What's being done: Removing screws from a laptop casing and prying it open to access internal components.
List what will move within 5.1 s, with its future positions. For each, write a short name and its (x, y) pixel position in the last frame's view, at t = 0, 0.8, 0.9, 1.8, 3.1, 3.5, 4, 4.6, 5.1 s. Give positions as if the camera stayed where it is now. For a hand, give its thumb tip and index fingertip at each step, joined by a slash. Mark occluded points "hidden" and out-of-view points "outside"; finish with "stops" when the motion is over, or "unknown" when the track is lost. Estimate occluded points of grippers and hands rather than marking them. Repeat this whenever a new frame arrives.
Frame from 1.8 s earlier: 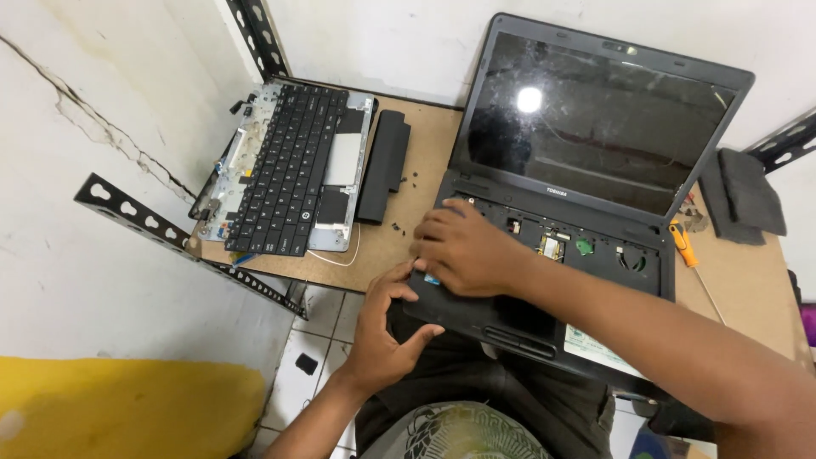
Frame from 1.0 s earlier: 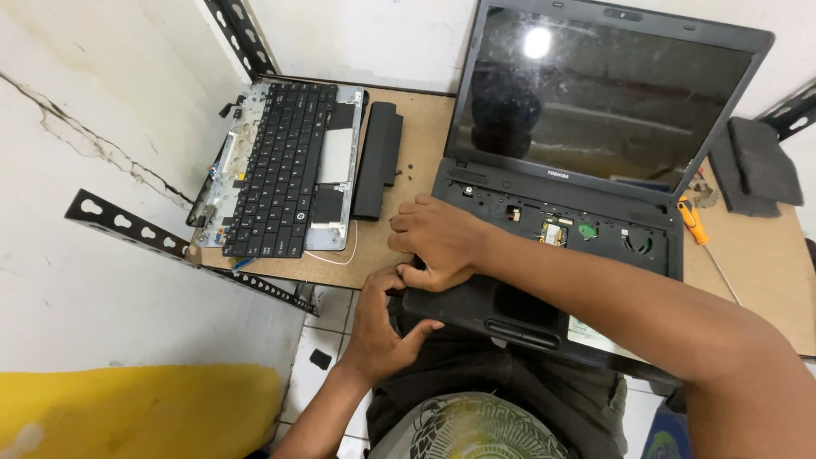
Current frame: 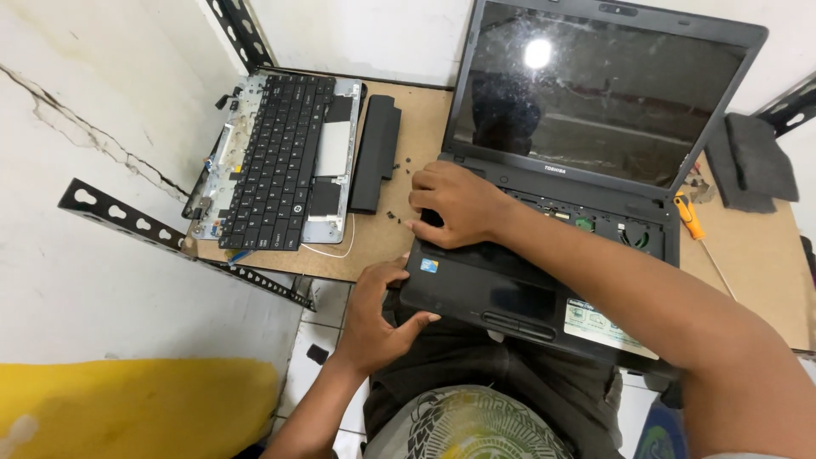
black Toshiba laptop: (556, 187) (550, 183) (552, 183) (555, 180) (553, 158) (554, 150) (560, 147) stops
left hand: (438, 313)/(407, 276) (438, 314)/(412, 271) (438, 314)/(412, 271) (438, 316)/(409, 264) (436, 322)/(420, 253) (437, 321)/(417, 255) stops
right hand: (408, 222)/(422, 213) (395, 219)/(418, 211) (402, 223)/(422, 209) (416, 202)/(430, 190) (426, 231)/(429, 189) (427, 235)/(431, 184) (426, 234)/(435, 189) (421, 232)/(434, 188) (422, 239)/(440, 189)

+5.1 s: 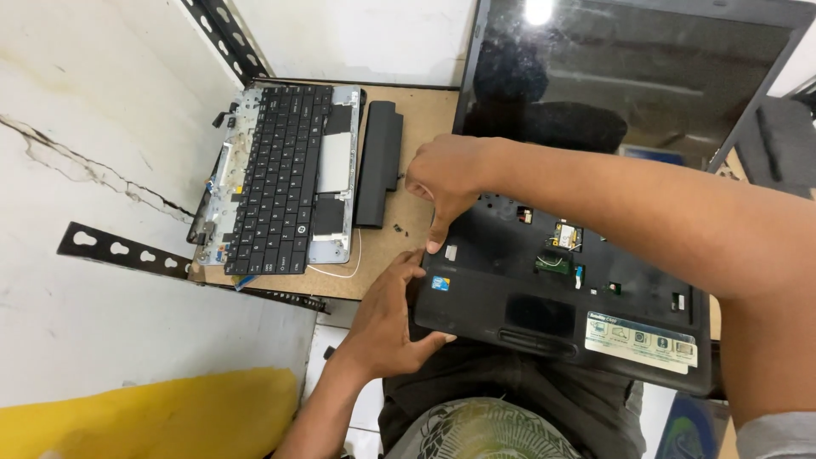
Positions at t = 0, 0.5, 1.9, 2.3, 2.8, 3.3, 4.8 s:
black Toshiba laptop: (580, 148) (581, 147) (577, 157) (588, 162) (577, 189) (583, 188) (593, 191)
left hand: (451, 338)/(422, 276) (451, 335)/(427, 280) (452, 334)/(425, 284) (452, 334)/(426, 284) (462, 336)/(432, 264) (468, 338)/(447, 257) (483, 332)/(437, 266)
right hand: (431, 254)/(448, 201) (432, 254)/(449, 200) (436, 249)/(448, 197) (469, 203)/(469, 179) (653, 275)/(670, 246) (669, 279)/(695, 254) (789, 299)/(730, 259)

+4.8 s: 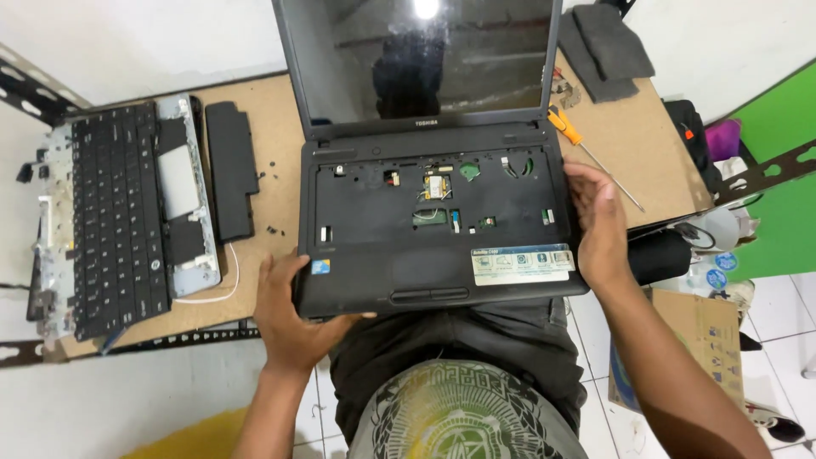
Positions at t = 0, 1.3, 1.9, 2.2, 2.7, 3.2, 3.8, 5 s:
left hand: (373, 311)/(305, 261) (365, 301)/(296, 258) (365, 299)/(298, 265) (367, 303)/(304, 268) (374, 314)/(319, 263) (381, 318)/(327, 253) (554, 302)/(575, 251) (569, 293)/(605, 247)
right hand: (618, 189)/(573, 168) (530, 301)/(579, 229) (553, 295)/(584, 230) (562, 299)/(582, 235) (559, 298)/(573, 249) (567, 299)/(581, 248) (560, 297)/(582, 232) (567, 293)/(595, 221)

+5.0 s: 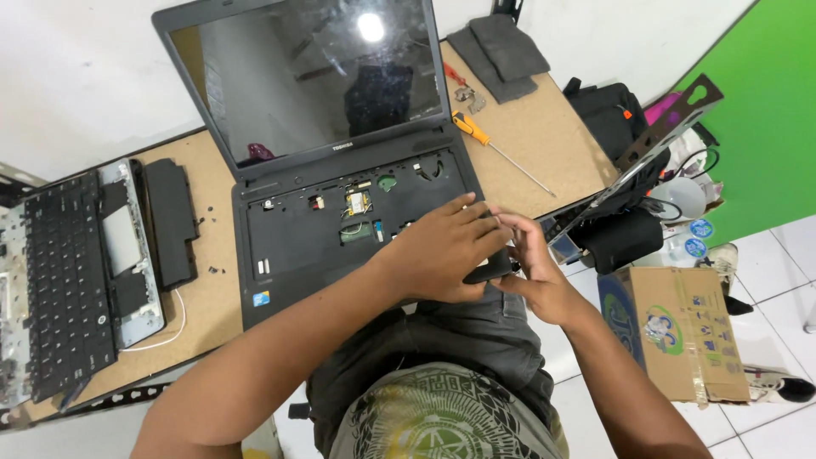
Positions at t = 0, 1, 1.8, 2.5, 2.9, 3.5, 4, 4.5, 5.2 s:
left hand: (489, 283)/(510, 235) (494, 291)/(514, 251) (490, 285)/(508, 252) (492, 283)/(494, 255) (491, 288)/(493, 255) (493, 285)/(492, 253) (496, 303)/(504, 241) (413, 156)/(389, 147) (412, 156)/(388, 144)
right hand: (490, 284)/(501, 213) (498, 275)/(516, 206) (497, 139)/(487, 135) (405, 151)/(448, 127) (414, 137)/(444, 130) (415, 146)/(442, 136) (421, 143)/(444, 132) (424, 146)/(444, 137) (411, 144)/(440, 140)

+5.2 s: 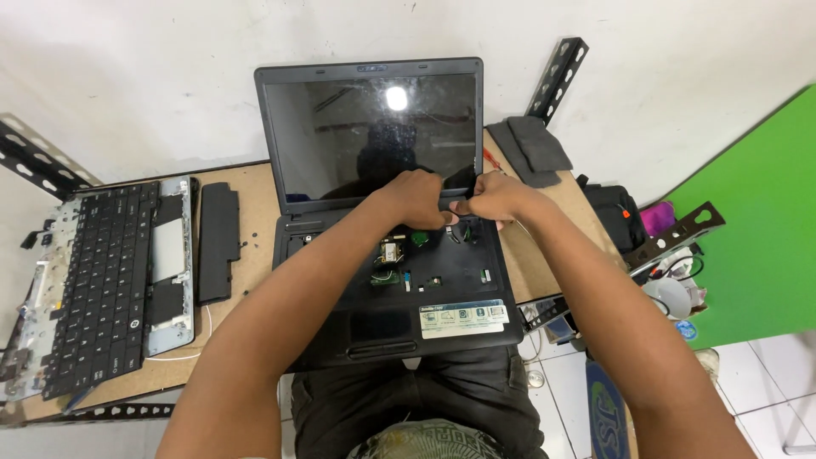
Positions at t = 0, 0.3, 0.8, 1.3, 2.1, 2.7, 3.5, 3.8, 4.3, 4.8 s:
left hand: (453, 217)/(430, 203) (454, 221)/(429, 207) (457, 221)/(432, 203) (462, 214)/(435, 201) (456, 223)/(435, 210) (457, 231)/(431, 211) (448, 231)/(434, 215) (447, 233)/(428, 216) (446, 237)/(426, 218) (450, 240)/(429, 222)
right hand: (453, 208)/(478, 209) (455, 206)/(481, 208) (468, 206)/(478, 199) (468, 207)/(478, 201) (475, 213)/(476, 206) (474, 214)/(484, 208) (467, 219)/(477, 208) (473, 222)/(478, 210) (471, 224)/(477, 203) (445, 216)/(445, 209)

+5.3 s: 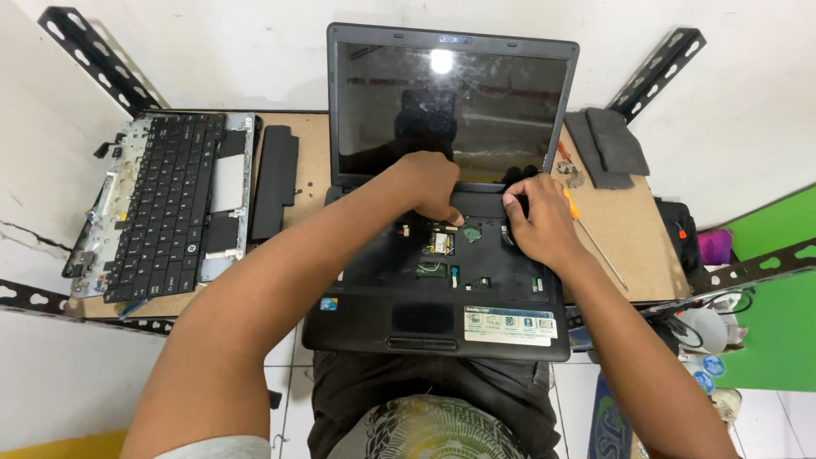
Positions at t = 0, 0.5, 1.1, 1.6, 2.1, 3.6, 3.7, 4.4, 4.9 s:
left hand: (464, 217)/(441, 194) (436, 223)/(415, 191) (406, 216)/(385, 191) (407, 214)/(385, 193) (402, 217)/(382, 194) (352, 211)/(343, 199) (353, 216)/(342, 203) (357, 210)/(342, 196) (355, 208)/(344, 190)

